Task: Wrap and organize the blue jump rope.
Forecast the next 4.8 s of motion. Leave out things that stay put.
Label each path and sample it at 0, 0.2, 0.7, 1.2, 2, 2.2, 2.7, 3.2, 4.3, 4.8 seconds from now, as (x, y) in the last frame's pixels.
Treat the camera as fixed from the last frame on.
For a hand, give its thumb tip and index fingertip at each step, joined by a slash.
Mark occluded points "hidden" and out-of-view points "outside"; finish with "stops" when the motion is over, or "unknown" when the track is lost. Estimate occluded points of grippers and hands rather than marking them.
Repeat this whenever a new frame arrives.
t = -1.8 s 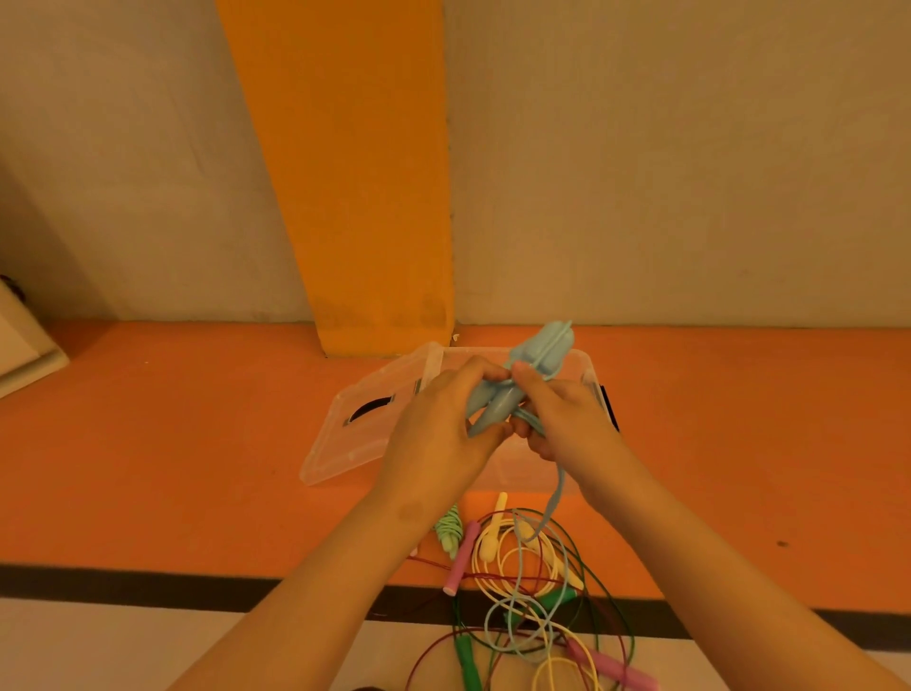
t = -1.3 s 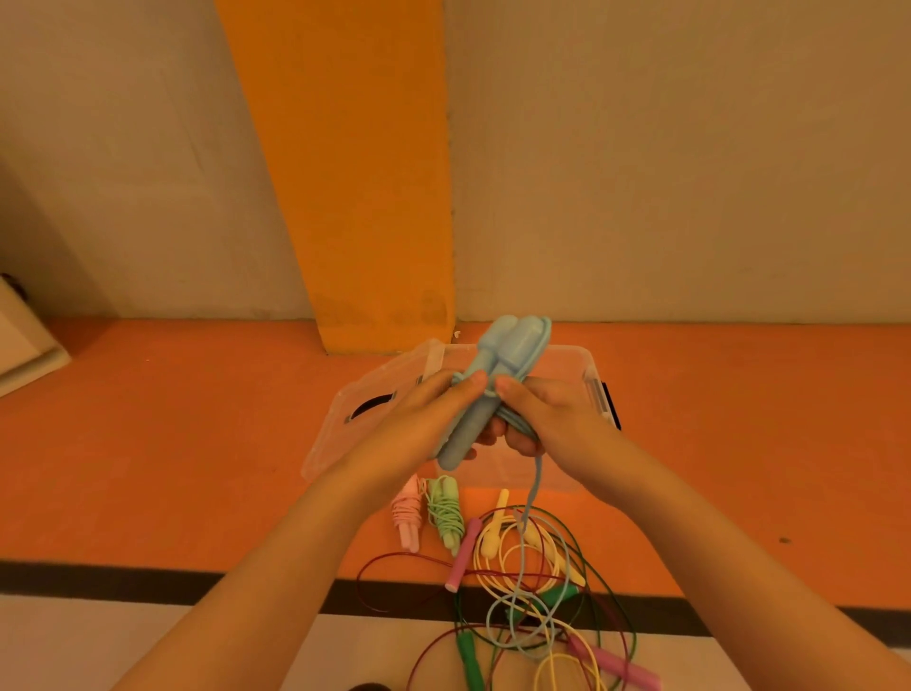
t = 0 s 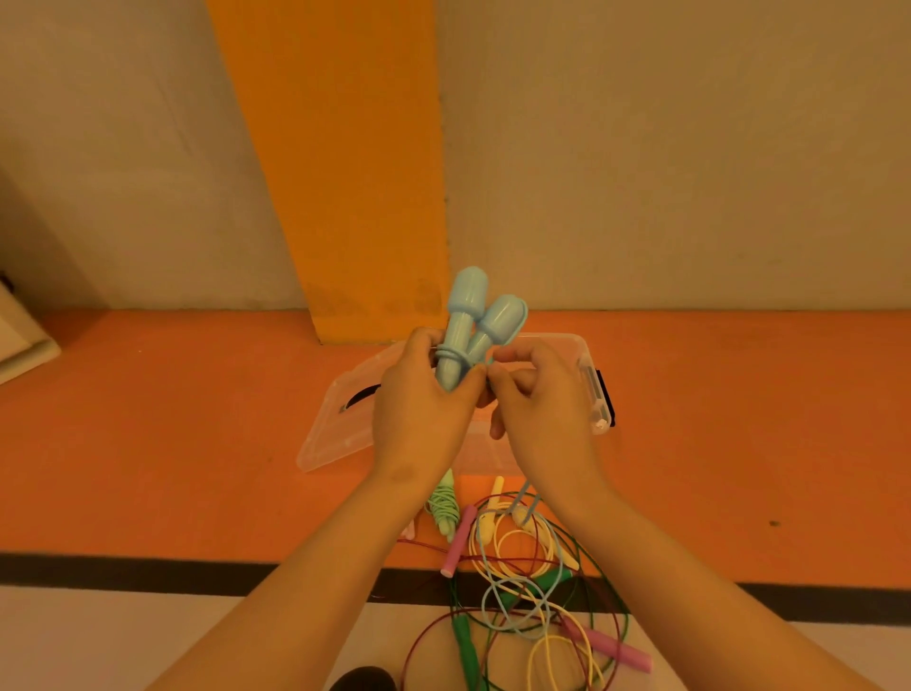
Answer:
light blue jump rope: (464, 350) (470, 352) (497, 368) (487, 352) (474, 353) (477, 350) (504, 354) (526, 372) (508, 359) (492, 361)
left hand: (491, 365)/(462, 350) (494, 371)/(469, 346) (519, 401)/(508, 346) (496, 372)/(492, 337) (479, 370)/(472, 351) (485, 371)/(469, 346) (500, 378)/(482, 337) (511, 396)/(508, 345) (501, 368)/(496, 333) (492, 360)/(503, 356)
right hand: (496, 364)/(492, 358) (498, 369)/(484, 374) (503, 346)/(492, 389) (500, 345)/(491, 375) (490, 360)/(481, 383) (493, 359)/(500, 385) (511, 339)/(494, 383) (527, 336)/(510, 379) (515, 345)/(504, 375) (494, 354)/(485, 381)

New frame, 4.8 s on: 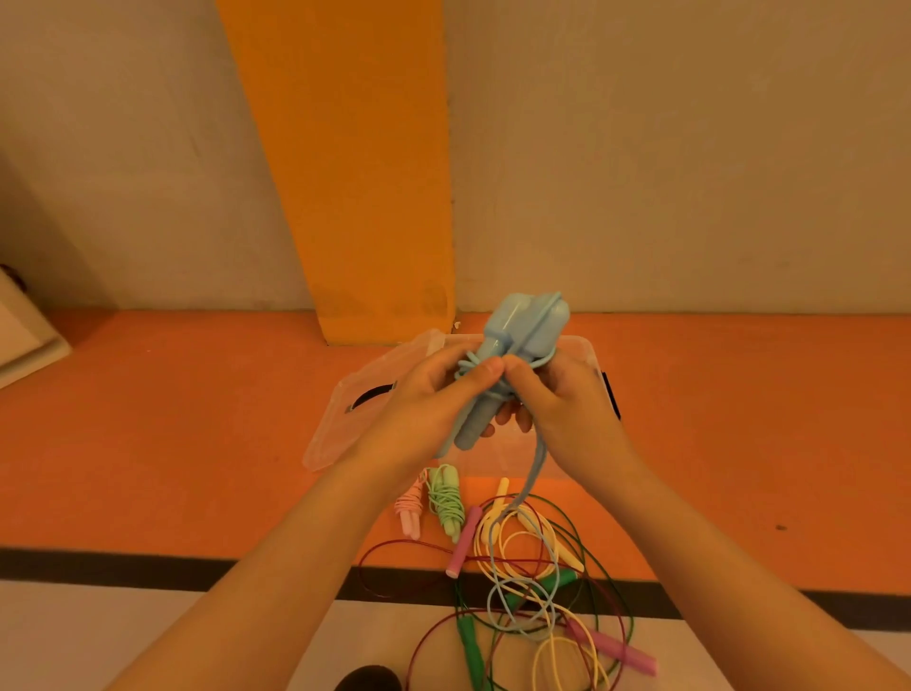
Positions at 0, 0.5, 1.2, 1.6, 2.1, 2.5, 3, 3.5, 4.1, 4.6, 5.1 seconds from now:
light blue jump rope: (501, 362) (482, 362) (514, 363) (499, 366) (479, 353) (501, 352) (501, 335) (485, 349) (507, 339) (501, 332) (497, 334)
left hand: (502, 361)/(512, 358) (505, 367)/(479, 355) (518, 379)/(504, 357) (535, 392)/(506, 342) (522, 385)/(477, 320) (523, 393)/(493, 327) (489, 365)/(500, 360) (489, 381)/(455, 348) (466, 339)/(504, 367) (457, 340)/(485, 360) (472, 358)/(487, 361)
right hand: (503, 356)/(494, 382) (507, 363)/(506, 407) (538, 356)/(546, 370) (522, 354)/(520, 358) (504, 360)/(498, 381) (512, 352)/(507, 356) (517, 346)/(504, 342) (497, 360)/(485, 379) (526, 335)/(511, 372) (520, 334)/(500, 354) (520, 338)/(501, 355)

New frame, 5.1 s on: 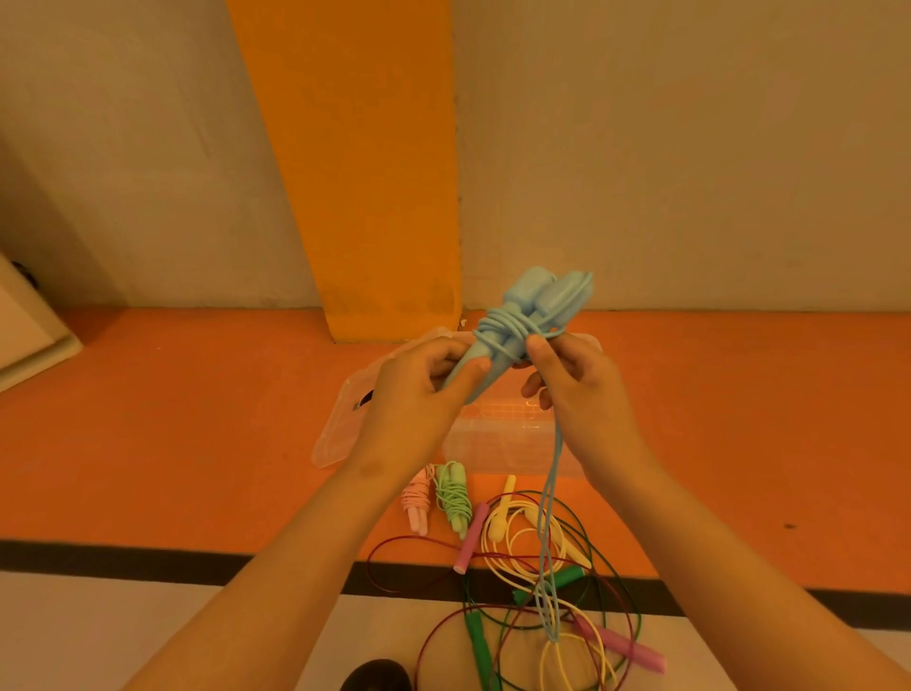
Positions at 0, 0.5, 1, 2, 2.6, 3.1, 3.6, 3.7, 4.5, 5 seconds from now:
left hand: (484, 354)/(499, 358) (498, 368)/(492, 372) (504, 381)/(489, 370) (501, 376)/(479, 351) (484, 349)/(497, 334) (509, 392)/(478, 366) (511, 401)/(464, 378) (510, 400)/(465, 375) (481, 380)/(489, 355) (504, 389)/(476, 370)
right hand: (532, 334)/(513, 352) (534, 348)/(507, 367) (533, 359)/(493, 384) (496, 364)/(487, 387) (521, 355)/(511, 375) (521, 360)/(505, 369) (499, 370)/(480, 366) (498, 368)/(482, 368) (492, 371)/(483, 360) (506, 361)/(509, 376)

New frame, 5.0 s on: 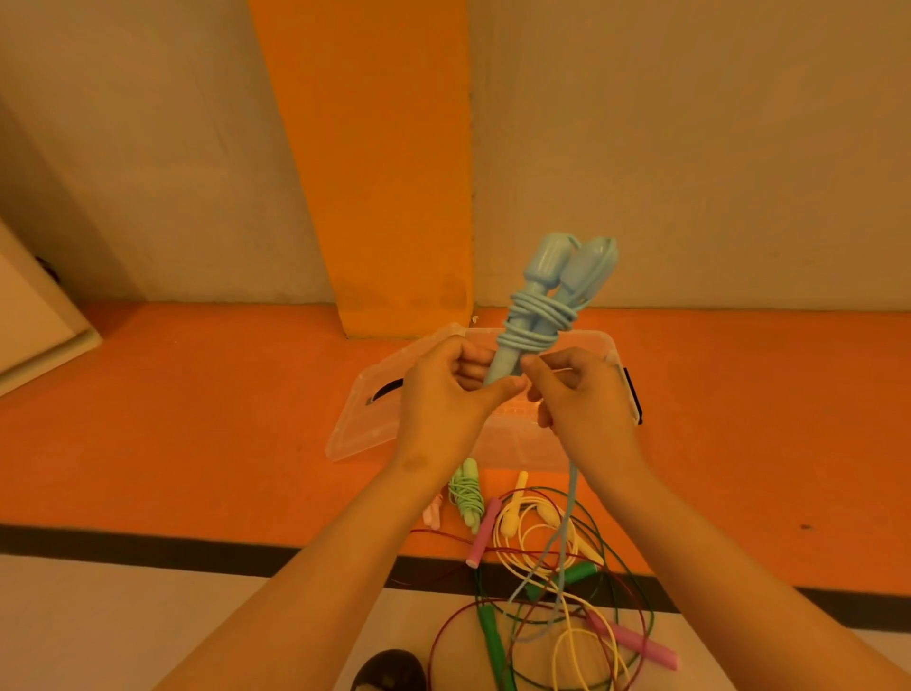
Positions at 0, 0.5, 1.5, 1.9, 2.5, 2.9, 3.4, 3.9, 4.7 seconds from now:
light blue jump rope: (539, 313) (553, 322) (507, 306) (517, 311) (535, 301) (530, 300) (523, 308) (522, 307) (537, 315)
left hand: (525, 383)/(498, 364) (532, 382)/(516, 374) (522, 386)/(476, 371) (519, 377)/(477, 374) (504, 355)/(506, 361) (495, 351)/(497, 345) (482, 335)/(496, 356) (499, 340)/(517, 355) (510, 363)/(497, 369)
right hand: (526, 355)/(529, 371) (512, 364)/(524, 367) (520, 362)/(505, 368) (502, 368)/(507, 353) (532, 357)/(522, 334) (521, 353)/(515, 341) (507, 364)/(509, 347) (523, 351)/(527, 355) (511, 368)/(523, 348)

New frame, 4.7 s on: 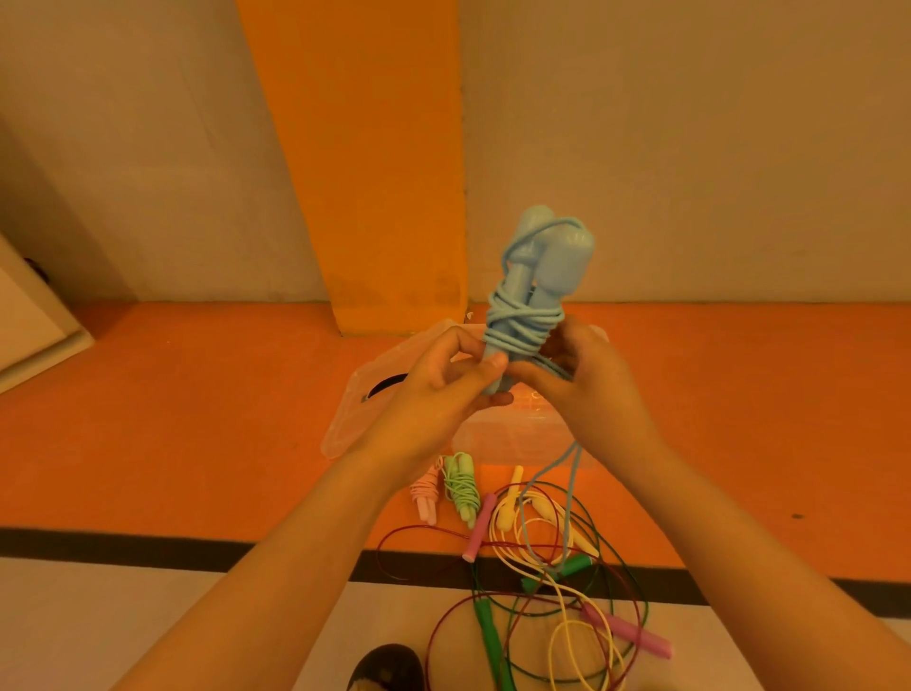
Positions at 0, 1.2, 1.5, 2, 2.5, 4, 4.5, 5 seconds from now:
light blue jump rope: (527, 309) (528, 313) (512, 324) (508, 328) (518, 329) (517, 338) (497, 345) (498, 335)
left hand: (501, 358)/(488, 363) (539, 376)/(495, 367) (494, 365)/(496, 325) (502, 370)/(481, 346) (523, 372)/(495, 341) (519, 369)/(509, 342) (502, 388)/(494, 338) (521, 369)/(472, 352)
right hand: (502, 363)/(513, 342) (513, 353)/(523, 349) (509, 366)/(505, 344) (513, 366)/(516, 362) (513, 358)/(517, 344) (512, 351)/(520, 345) (511, 366)/(500, 347) (507, 357)/(511, 352)

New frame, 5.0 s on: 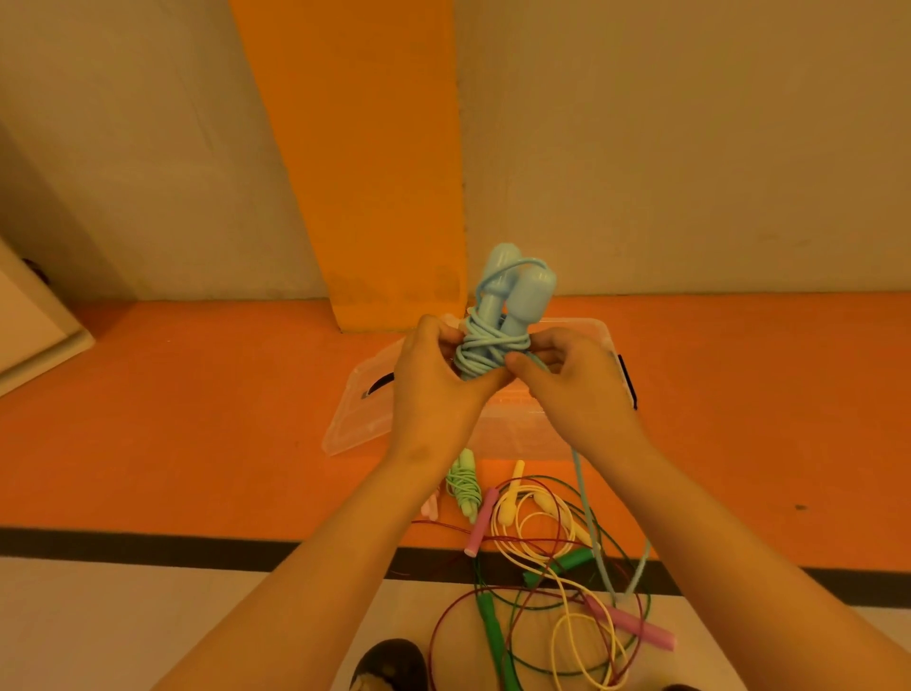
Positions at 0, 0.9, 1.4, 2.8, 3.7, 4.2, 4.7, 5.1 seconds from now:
light blue jump rope: (495, 329) (473, 338) (473, 342) (472, 329) (503, 328) (500, 327) (481, 338) (501, 338)
left hand: (518, 363)/(469, 347) (493, 363)/(464, 340) (498, 362)/(469, 346) (501, 352)/(448, 314) (497, 338)/(479, 315) (506, 352)/(473, 316) (501, 369)/(467, 329) (491, 340)/(486, 323)
right hand: (504, 351)/(508, 347) (509, 364)/(512, 366) (491, 356)/(489, 373) (508, 357)/(506, 367) (530, 336)/(534, 337) (518, 356)/(517, 357) (509, 350)/(505, 370) (523, 345)/(524, 367)

